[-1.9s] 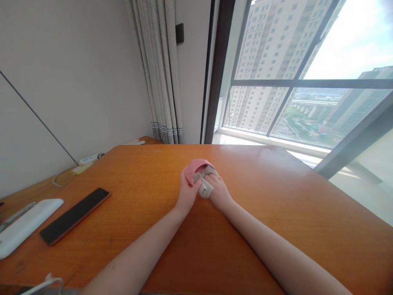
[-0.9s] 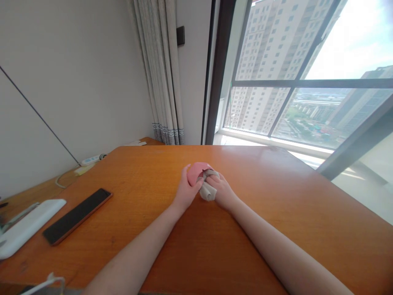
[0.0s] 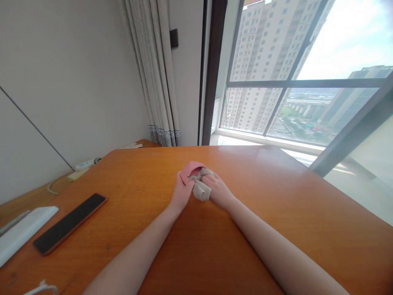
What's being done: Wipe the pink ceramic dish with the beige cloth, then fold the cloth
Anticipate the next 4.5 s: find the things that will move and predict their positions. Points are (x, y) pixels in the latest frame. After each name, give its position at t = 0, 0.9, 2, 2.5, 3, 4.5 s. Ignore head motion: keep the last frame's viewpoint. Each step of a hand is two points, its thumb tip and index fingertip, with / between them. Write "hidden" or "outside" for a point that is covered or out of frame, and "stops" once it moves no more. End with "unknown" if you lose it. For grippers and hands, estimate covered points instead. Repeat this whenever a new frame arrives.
beige cloth: (201, 187) (205, 188) (197, 187) (196, 181) (202, 179) (207, 179)
left hand: (193, 180)/(189, 175) (199, 182)/(184, 168) (191, 178)/(187, 171) (189, 177)/(190, 175) (188, 174)/(192, 168) unknown
right hand: (200, 186)/(200, 189) (201, 186)/(200, 189) (199, 187)/(197, 191) (206, 188)/(197, 175) (201, 186)/(200, 170) (210, 180)/(204, 170)

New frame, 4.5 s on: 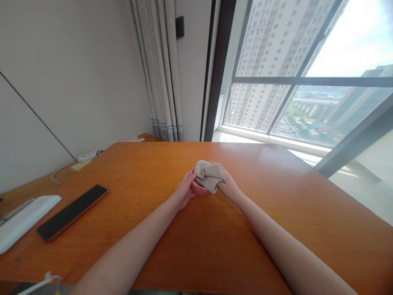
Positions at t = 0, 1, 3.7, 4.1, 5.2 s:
pink ceramic dish: hidden (193, 170) (204, 183) (201, 174) (196, 176)
beige cloth: (209, 175) (207, 174) (211, 166) (217, 165) (212, 169)

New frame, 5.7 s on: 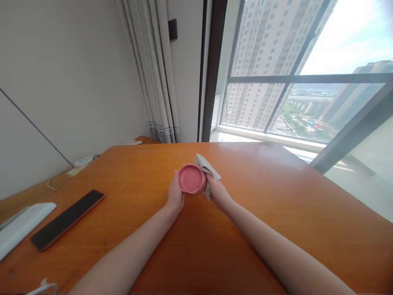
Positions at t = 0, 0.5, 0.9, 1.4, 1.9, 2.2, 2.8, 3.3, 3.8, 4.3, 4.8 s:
pink ceramic dish: (192, 179) (195, 182) (201, 186) (197, 182) (198, 179) (191, 176) (193, 174) (189, 174) (199, 178) (254, 168) (257, 170)
beige cloth: (208, 169) (209, 173) (209, 168) (211, 171) (213, 174) (206, 182) (208, 182) (208, 177) (193, 218) (192, 220) (189, 220)
left hand: (176, 171)/(185, 170) (185, 172)/(187, 171) (192, 177)/(192, 173) (188, 175)/(188, 171) (192, 175)/(191, 172) (183, 171)/(186, 168) (186, 171)/(187, 167) (177, 169)/(180, 166) (189, 172)/(194, 169) (204, 204)/(211, 203) (203, 207)/(207, 214)

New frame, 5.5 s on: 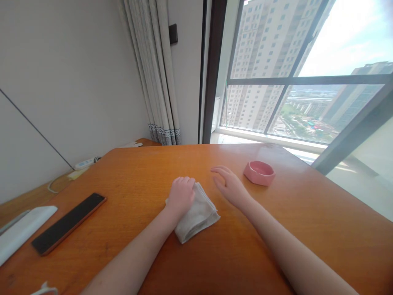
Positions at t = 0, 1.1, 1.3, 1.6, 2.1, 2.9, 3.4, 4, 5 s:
beige cloth: (197, 215) (196, 178) (196, 179) (195, 180) (195, 180) (193, 181) (196, 177) (194, 181) (212, 190)
left hand: (192, 191)/(195, 188) (186, 191)/(189, 191) (184, 188)/(187, 188) (181, 189)/(185, 190) (184, 184)/(183, 178) (170, 181)/(165, 169) (193, 182)/(195, 174) (204, 191)/(211, 186) (187, 183)/(188, 177)
right hand: (217, 176)/(210, 170) (213, 188)/(209, 189) (212, 187)/(209, 188) (206, 191)/(205, 193) (202, 192)/(205, 180) (203, 191)/(206, 180) (198, 192)/(202, 180) (206, 192)/(206, 182) (212, 199)/(209, 190)

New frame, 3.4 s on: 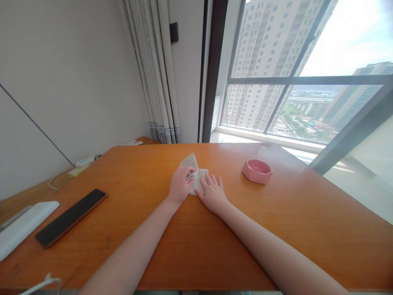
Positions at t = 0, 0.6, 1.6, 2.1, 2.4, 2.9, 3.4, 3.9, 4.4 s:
beige cloth: (195, 175) (193, 179) (210, 188) (283, 207) (290, 209) stops
left hand: (192, 180)/(194, 173) (203, 189)/(209, 184) (186, 181)/(188, 175) (185, 182)/(187, 176) (191, 180)/(194, 179) (192, 189)/(199, 186) (192, 189)/(197, 188) (194, 189)/(197, 188) (195, 187)/(198, 190)
right hand: (196, 190)/(201, 179) (205, 190)/(205, 180) (211, 197)/(207, 188) (272, 198)/(276, 202) (221, 180)/(217, 176) (192, 188)/(186, 181) unknown

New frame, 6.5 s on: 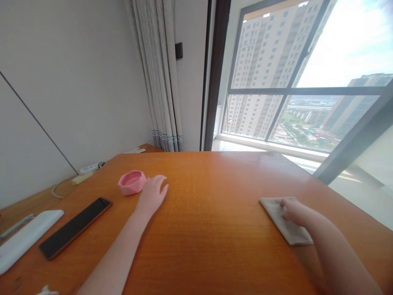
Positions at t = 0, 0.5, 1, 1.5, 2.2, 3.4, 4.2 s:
beige cloth: (285, 220) (169, 216) (108, 224) (115, 223) stops
left hand: (167, 186)/(169, 180) (184, 230)/(187, 217) (153, 206)/(153, 199) (199, 185)/(202, 186) stops
right hand: (289, 208)/(282, 207) (215, 201)/(211, 195) (207, 193)/(207, 187) (203, 189)/(199, 182) stops

